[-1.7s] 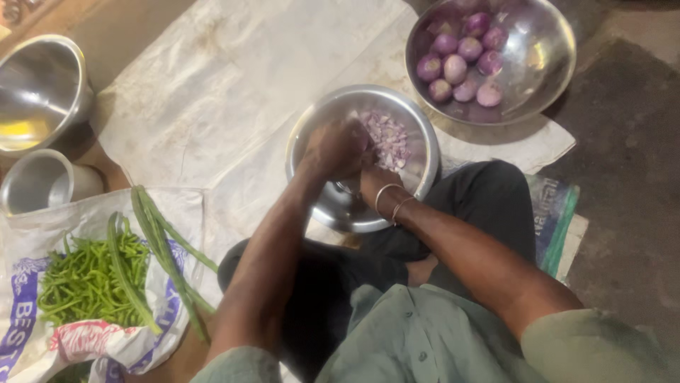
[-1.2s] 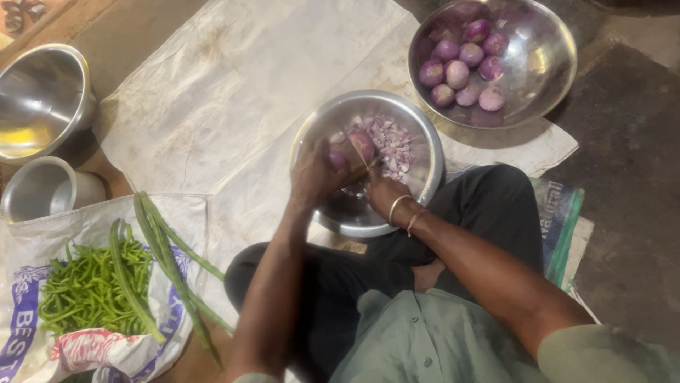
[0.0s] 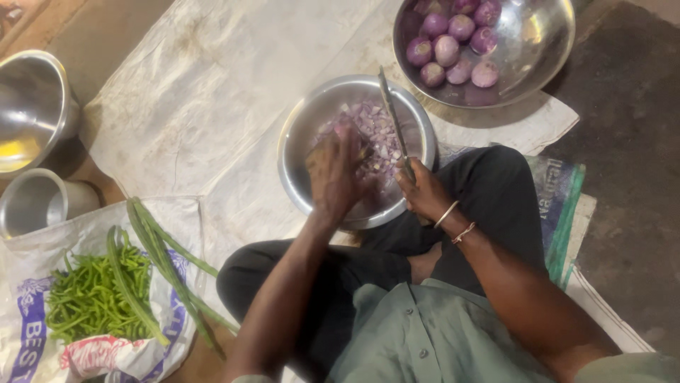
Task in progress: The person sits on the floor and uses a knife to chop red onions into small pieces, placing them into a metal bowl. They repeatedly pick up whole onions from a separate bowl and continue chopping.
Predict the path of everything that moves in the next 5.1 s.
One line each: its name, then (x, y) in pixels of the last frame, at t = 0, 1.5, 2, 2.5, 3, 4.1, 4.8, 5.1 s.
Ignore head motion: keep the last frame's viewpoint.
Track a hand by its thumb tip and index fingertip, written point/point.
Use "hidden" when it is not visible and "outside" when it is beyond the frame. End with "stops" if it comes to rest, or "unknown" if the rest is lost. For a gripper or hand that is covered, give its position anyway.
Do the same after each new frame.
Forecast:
kitchen knife: (394, 126) (367, 157) (363, 152) (366, 153) (360, 156) (357, 154) stops
left hand: (373, 179)/(349, 125) (348, 150)/(348, 122) (353, 147)/(345, 129) (352, 155)/(342, 147) (347, 155)/(342, 137) (350, 154)/(340, 138) (350, 155)/(334, 139) (350, 161)/(337, 140)
right hand: (396, 175)/(395, 167) (381, 190)/(389, 170) (378, 174)/(378, 157) (382, 181)/(381, 161) (371, 183)/(381, 172) (365, 179)/(372, 167) (369, 185)/(373, 172) (366, 179)/(366, 170)

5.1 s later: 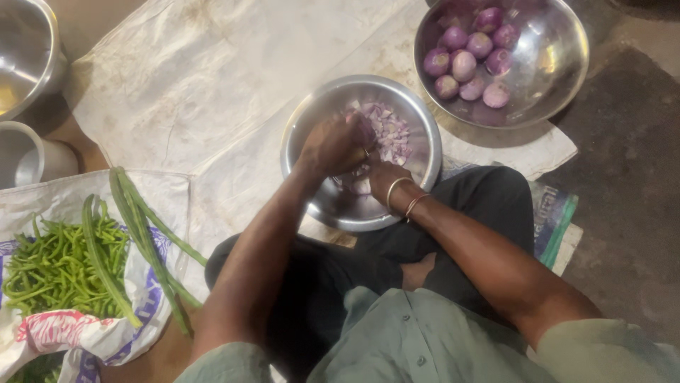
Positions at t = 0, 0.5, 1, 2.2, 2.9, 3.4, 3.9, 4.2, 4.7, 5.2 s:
kitchen knife: (367, 152) (366, 144) (365, 155) (386, 120) (373, 123) (374, 129) (373, 118) (385, 137) (358, 120) (364, 133)
left hand: (367, 152)/(356, 130) (369, 148)/(359, 125) (373, 146)/(358, 119) (364, 135)/(362, 124) (360, 142)/(355, 114) (355, 136)/(354, 117) (366, 139)/(363, 118) (371, 139)/(357, 116) (357, 139)/(350, 118) (350, 137)/(347, 116)
right hand: (376, 174)/(376, 165) (371, 170)/(380, 158) (379, 176)/(380, 168) (390, 169)/(394, 162) (383, 175)/(388, 163) (391, 179)/(400, 161) (387, 170)/(397, 158) (393, 179)/(401, 167) (375, 169)/(384, 159) (383, 183)/(393, 171)

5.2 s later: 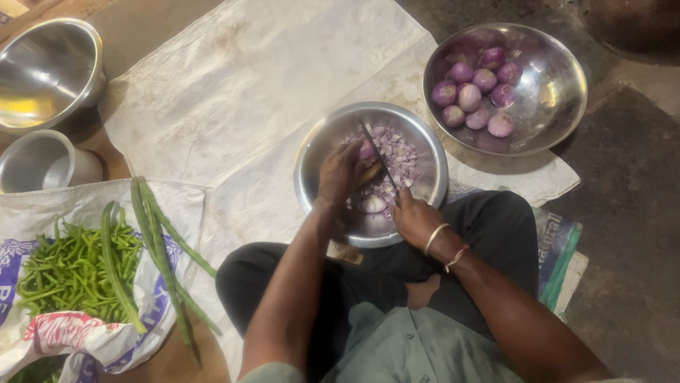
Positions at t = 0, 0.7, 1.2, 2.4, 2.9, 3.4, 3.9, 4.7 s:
kitchen knife: (379, 157) (382, 168) (373, 155) (360, 141) (379, 163) (368, 161) (376, 164) (358, 148)
right hand: (396, 207)/(405, 195) (391, 214)/(399, 203) (382, 194)/(392, 177) (373, 189)/(381, 172) (389, 212)/(401, 194) (372, 196)/(382, 184) (387, 214)/(397, 198) (371, 196)/(380, 182)

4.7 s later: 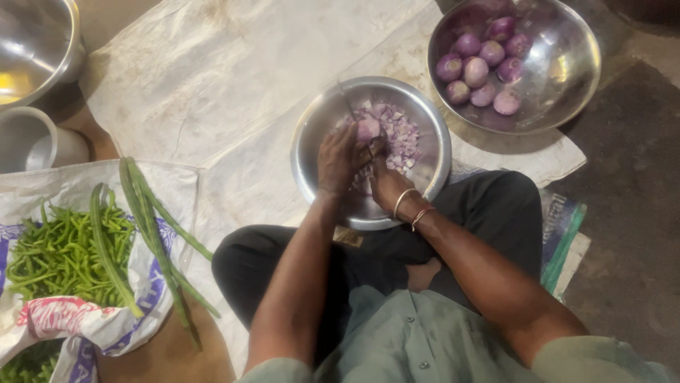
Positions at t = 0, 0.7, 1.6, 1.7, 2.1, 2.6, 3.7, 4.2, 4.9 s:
kitchen knife: (358, 130) (398, 138) (374, 142) (379, 148) (377, 149) (380, 146) (396, 158) (424, 166) (406, 162)
left hand: (365, 147)/(356, 124) (375, 140)/(367, 113) (366, 140)/(361, 121) (367, 139)/(361, 121) (363, 142)/(356, 121) (377, 131)/(369, 117) (362, 130)/(355, 112) (362, 142)/(360, 144) (374, 200)/(367, 183)
right hand: (371, 179)/(380, 165) (406, 187)/(416, 177) (389, 187)/(397, 179) (395, 197)/(404, 190) (397, 205)/(404, 187) (399, 192)/(398, 179) (413, 211)/(419, 196) (419, 209)/(427, 198) (409, 211)/(415, 183)

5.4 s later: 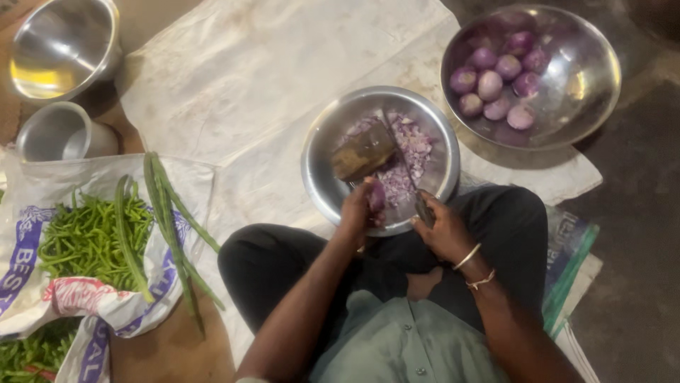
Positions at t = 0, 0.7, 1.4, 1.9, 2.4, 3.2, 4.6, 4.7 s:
kitchen knife: (403, 165) (426, 197) (433, 208) (455, 184) (432, 166) (398, 139) (399, 153) (399, 151)
red onion half: (375, 197) (328, 179) (326, 182) (355, 152) (387, 139) (381, 140) hidden hidden
left hand: (367, 183)/(378, 191) (329, 168)/(324, 165) (299, 173)/(324, 169) (356, 150)/(345, 138) (395, 162)/(378, 120) (387, 160)/(368, 111) (393, 159)/(384, 133) (396, 161)/(384, 145)
right hand: (413, 220)/(420, 193) (428, 237)/(437, 212) (452, 255)/(451, 222) (468, 236)/(472, 204) (435, 219)/(445, 192) (407, 188)/(417, 168) (414, 194)/(425, 182) (413, 194)/(424, 182)

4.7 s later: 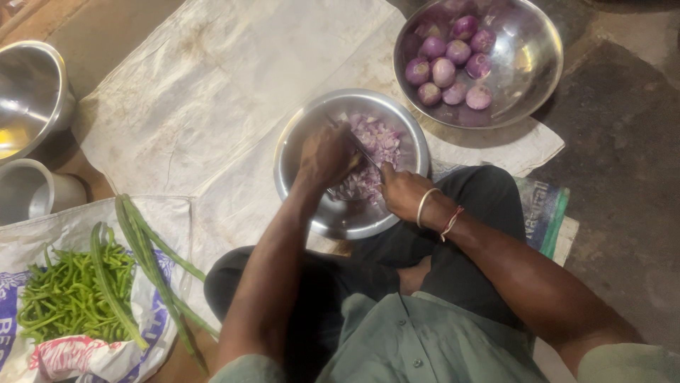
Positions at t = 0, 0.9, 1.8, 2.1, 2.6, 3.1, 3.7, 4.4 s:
kitchen knife: (360, 146) (357, 157) (358, 155) (359, 155) (354, 156) (351, 147) (356, 157) (351, 160)
red onion half: hidden (352, 146) hidden hidden (348, 139) (345, 137) (347, 133) (346, 139)
left hand: (359, 157)/(345, 142) (355, 156)/(348, 159) (357, 151)/(351, 143) (352, 157)/(343, 145) (356, 154)/(346, 144) (355, 151)/(344, 140) (357, 146)/(334, 137) (351, 158)/(333, 144)
right hand: (380, 186)/(389, 173) (378, 181)/(376, 158) (369, 179)/(376, 167) (376, 177)/(378, 167) (372, 183)/(369, 162) (366, 175)/(371, 162) (370, 187)/(374, 171) (366, 175)/(364, 165)

